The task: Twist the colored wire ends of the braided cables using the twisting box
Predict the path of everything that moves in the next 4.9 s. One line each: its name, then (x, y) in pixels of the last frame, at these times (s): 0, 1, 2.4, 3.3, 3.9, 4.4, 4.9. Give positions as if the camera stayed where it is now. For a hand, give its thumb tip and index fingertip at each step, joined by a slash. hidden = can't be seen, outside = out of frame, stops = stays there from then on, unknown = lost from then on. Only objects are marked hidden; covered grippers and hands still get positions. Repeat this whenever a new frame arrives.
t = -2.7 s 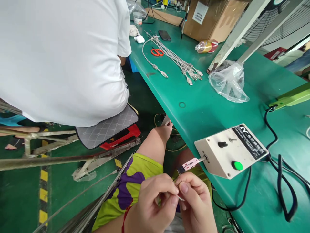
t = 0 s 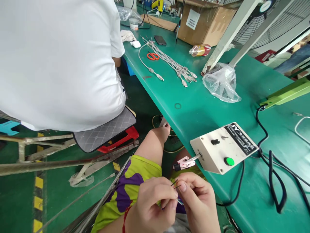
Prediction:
grey braided cable with colored wire ends: (172, 189) (163, 183) (166, 184) (161, 174) (163, 173) (162, 175) (164, 186)
left hand: (174, 195)/(178, 199) (165, 182)/(166, 181) (169, 184)/(172, 186) (164, 173)/(166, 173) (168, 172)/(170, 174) (168, 173)/(169, 174) (167, 186)/(168, 187)
right hand: (178, 181)/(176, 183) (172, 180)/(171, 181) (173, 185)/(172, 184) (193, 161)/(181, 155) (191, 165)/(175, 161) (225, 169)/(243, 153) (175, 182)/(170, 181)

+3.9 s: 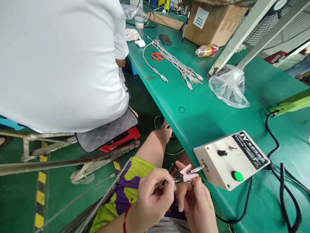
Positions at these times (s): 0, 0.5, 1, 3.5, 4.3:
grey braided cable with colored wire ends: (164, 183) (164, 186) (165, 199) (160, 199) (161, 188)
left hand: (170, 182)/(171, 185) (170, 184)/(171, 186) (168, 200)/(170, 202) (166, 195)/(169, 200) (166, 185)/(169, 190)
right hand: (194, 176)/(177, 169) (234, 186)/(253, 168) (177, 196)/(172, 192) (184, 227)/outside (195, 169)/(183, 162)

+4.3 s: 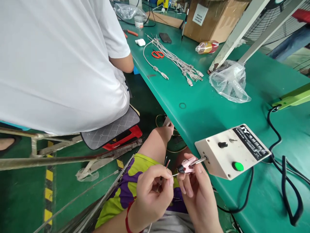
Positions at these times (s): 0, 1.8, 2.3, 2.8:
grey braided cable with colored wire ends: (164, 178) (147, 229) hidden hidden
left hand: (168, 176)/(171, 179) (156, 159)/(159, 163) (166, 168)/(171, 152) (175, 173)/(174, 177)
right hand: (196, 161)/(184, 155) (155, 218)/(148, 227) (150, 174)/(136, 162) (173, 201)/(161, 199)

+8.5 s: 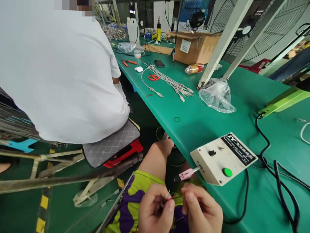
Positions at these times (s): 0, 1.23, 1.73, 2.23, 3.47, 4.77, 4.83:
grey braided cable with colored wire ends: (166, 199) (165, 186) (162, 188) (166, 205) (161, 193) hidden hidden
left hand: (171, 197)/(167, 205) (170, 182)/(170, 189) (166, 182)/(166, 191) (168, 203)/(169, 206) (165, 189)/(166, 195) unknown
right hand: (185, 188)/(180, 191) (190, 172)/(180, 173) unknown

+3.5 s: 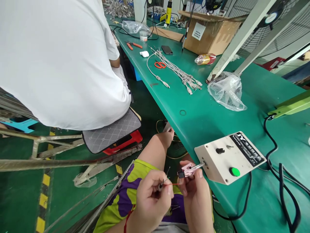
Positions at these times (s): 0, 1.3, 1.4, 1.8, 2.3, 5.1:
grey braided cable with colored wire ends: (163, 185) hidden hidden hidden (173, 202) hidden

